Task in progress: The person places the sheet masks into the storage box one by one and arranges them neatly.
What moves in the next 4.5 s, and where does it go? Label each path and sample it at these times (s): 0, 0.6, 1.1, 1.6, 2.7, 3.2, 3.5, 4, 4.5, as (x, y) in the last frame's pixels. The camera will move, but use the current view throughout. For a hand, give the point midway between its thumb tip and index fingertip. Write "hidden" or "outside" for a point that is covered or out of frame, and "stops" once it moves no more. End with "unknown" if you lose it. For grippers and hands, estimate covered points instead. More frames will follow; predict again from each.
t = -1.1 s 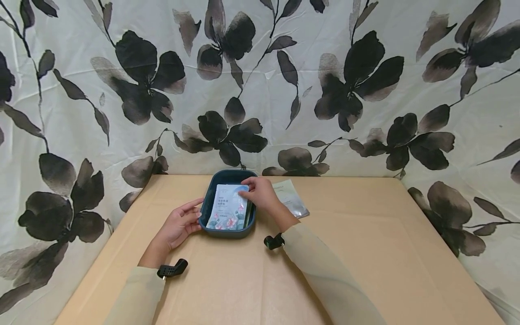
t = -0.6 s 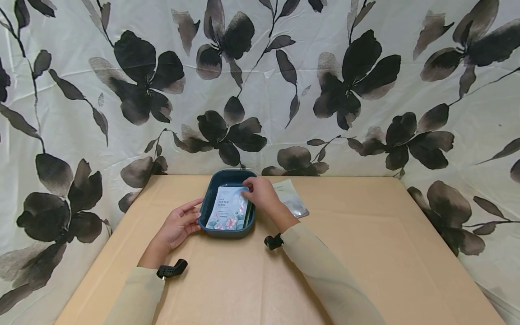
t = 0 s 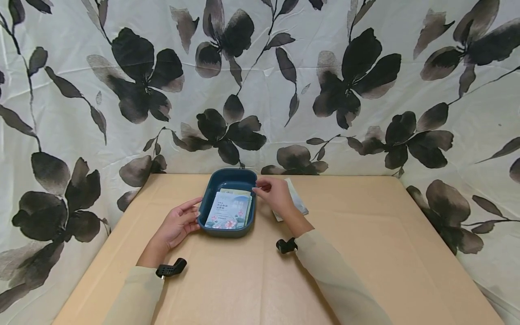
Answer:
pale green and silver sheet mask packet: (294, 199) (282, 201) stops
right hand: (253, 187) (276, 189) (285, 186) (288, 183) (284, 186) (283, 186) (283, 187) (285, 189) (288, 189)

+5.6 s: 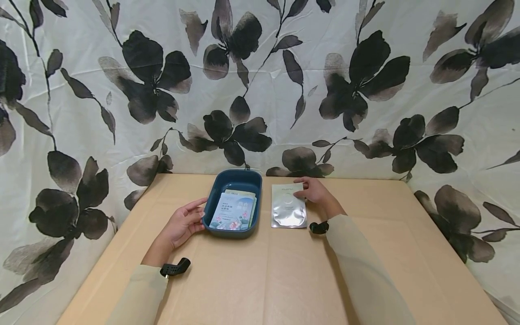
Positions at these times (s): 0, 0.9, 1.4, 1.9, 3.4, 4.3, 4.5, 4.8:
pale green and silver sheet mask packet: (288, 205) (290, 205) (290, 206) (289, 209) (286, 212) (281, 210) (279, 209) (276, 209)

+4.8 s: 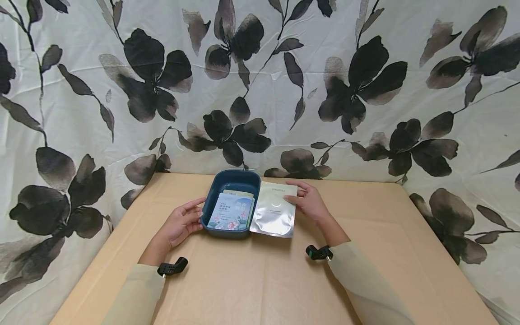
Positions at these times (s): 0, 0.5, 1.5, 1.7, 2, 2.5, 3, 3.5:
pale green and silver sheet mask packet: (274, 209) (266, 205) (251, 202) (247, 202) (243, 201) (236, 201) (233, 202) (231, 204)
right hand: (284, 191) (277, 187) (263, 184) (259, 184) (256, 183) (248, 182) (243, 181) (240, 184)

